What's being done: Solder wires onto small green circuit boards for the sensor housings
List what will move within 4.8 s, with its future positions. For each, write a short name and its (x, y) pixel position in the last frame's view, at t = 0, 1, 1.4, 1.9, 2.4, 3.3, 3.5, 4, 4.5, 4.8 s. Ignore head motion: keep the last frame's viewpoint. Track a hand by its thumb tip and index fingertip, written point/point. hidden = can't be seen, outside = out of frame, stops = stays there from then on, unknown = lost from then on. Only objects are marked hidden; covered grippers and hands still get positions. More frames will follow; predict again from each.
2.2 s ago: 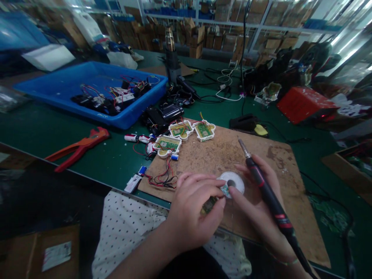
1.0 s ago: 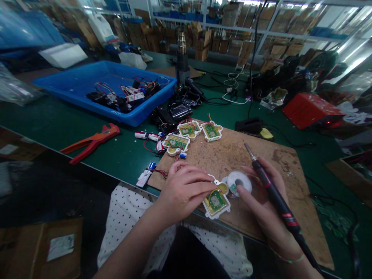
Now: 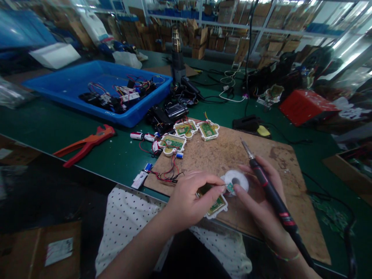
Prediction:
black and red soldering iron: (271, 193) (271, 195) (290, 195) (308, 196) (305, 195) stops
left hand: (222, 187)/(224, 188) (225, 191)/(228, 195) stops
right hand: (234, 186)/(255, 159) (235, 187)/(255, 160) (256, 178)/(273, 159) (307, 185)/(289, 188) (282, 183)/(277, 191) (280, 182)/(275, 190) (280, 183)/(277, 191) stops

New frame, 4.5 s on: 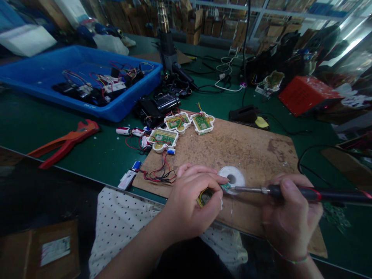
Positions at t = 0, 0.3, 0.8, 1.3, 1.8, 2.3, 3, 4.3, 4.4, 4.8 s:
black and red soldering iron: (307, 194) (305, 194) (290, 200) (270, 192) stops
left hand: (218, 192)/(222, 197) (218, 192)/(222, 197) (219, 192)/(223, 196) (208, 190)/(214, 189) (196, 185)/(202, 180) (199, 184)/(204, 180) (195, 188)/(203, 181) (193, 183)/(201, 178) (194, 181)/(200, 176) (199, 181)/(200, 179)
right hand: (283, 180)/(280, 188) (281, 180)/(278, 188) (251, 180)/(262, 167) (231, 184)/(251, 157) stops

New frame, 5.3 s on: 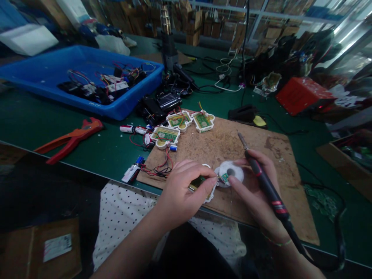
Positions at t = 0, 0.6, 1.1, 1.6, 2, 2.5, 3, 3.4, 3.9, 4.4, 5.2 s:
black and red soldering iron: (266, 185) (267, 186) (285, 183) (292, 186) (298, 188) (294, 187) (293, 187) (293, 187) (296, 188) (298, 185) (264, 185)
right hand: (229, 179)/(249, 152) (230, 179)/(249, 153) (254, 169)/(266, 151) unknown

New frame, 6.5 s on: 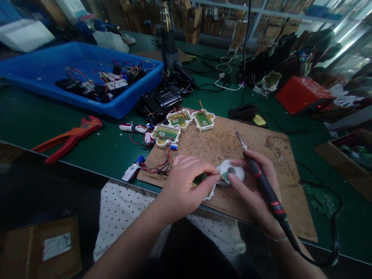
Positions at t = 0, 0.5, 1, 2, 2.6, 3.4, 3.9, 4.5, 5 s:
black and red soldering iron: (264, 184) (265, 182) (265, 181) (290, 185) (288, 184) (286, 184) (291, 186) (299, 188) (366, 110)
right hand: (229, 177)/(245, 153) (229, 177)/(246, 154) (230, 178)/(246, 154) (290, 182)/(274, 185) (286, 180)/(271, 186) (287, 182)/(271, 187) (292, 184)/(278, 187) (300, 184)/(286, 187) (347, 100)/(321, 116)

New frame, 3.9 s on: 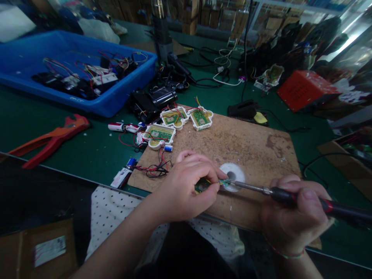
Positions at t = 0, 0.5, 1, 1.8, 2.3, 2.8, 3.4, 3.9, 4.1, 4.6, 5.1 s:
black and red soldering iron: (305, 202) (314, 204) outside (276, 99) (279, 96) stops
small green circuit board: (226, 183) (225, 183) (228, 183) (225, 182) hidden hidden (214, 177) (217, 164) (219, 161) (218, 167) (213, 162)
white sensor housing with yellow wires: (203, 185) (202, 185) (199, 185) (187, 182) (182, 179) (188, 179) (195, 180) (203, 179) (206, 180) (205, 183) (209, 182)
right hand: (300, 193)/(284, 196) (309, 192)/(293, 195) (367, 95)/(332, 114) (269, 112)/(269, 113) outside outside (281, 205)/(278, 192) (278, 205)/(273, 199) (278, 204)/(273, 198) (286, 187)/(277, 175) (243, 150)/(229, 139)

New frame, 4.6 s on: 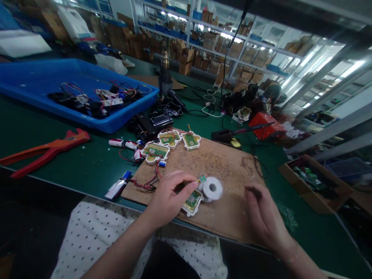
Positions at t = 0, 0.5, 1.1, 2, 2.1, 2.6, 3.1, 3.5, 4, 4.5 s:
small green circuit board: (202, 179) (199, 175) (209, 169) hidden hidden hidden hidden hidden hidden (208, 171)
black heat-shrink sleeve: hidden hidden (218, 170) (211, 177) (212, 175) (212, 172) (209, 174) (207, 172) (206, 172) (202, 174)
white sensor housing with yellow wires: (191, 201) (195, 199) (198, 189) (197, 192) (196, 192) (196, 194) (197, 194) (196, 191) (194, 190) (185, 187)
left hand: (195, 183)/(197, 186) (192, 179)/(194, 183) (203, 172)/(204, 175) (203, 178)/(201, 182) (204, 178)/(202, 180) (206, 183)/(201, 178) (205, 184)/(199, 171) (199, 181)/(196, 178) (194, 178)/(195, 176) (196, 182)/(197, 163)
right hand: (250, 196)/(245, 187) (220, 166)/(211, 158) (218, 175)/(211, 170) (209, 184)/(202, 175) (208, 185)/(204, 172) (212, 176)/(212, 165) (210, 174)/(210, 166) (208, 172)/(208, 164) (208, 174)/(206, 165) (203, 180)/(201, 169)

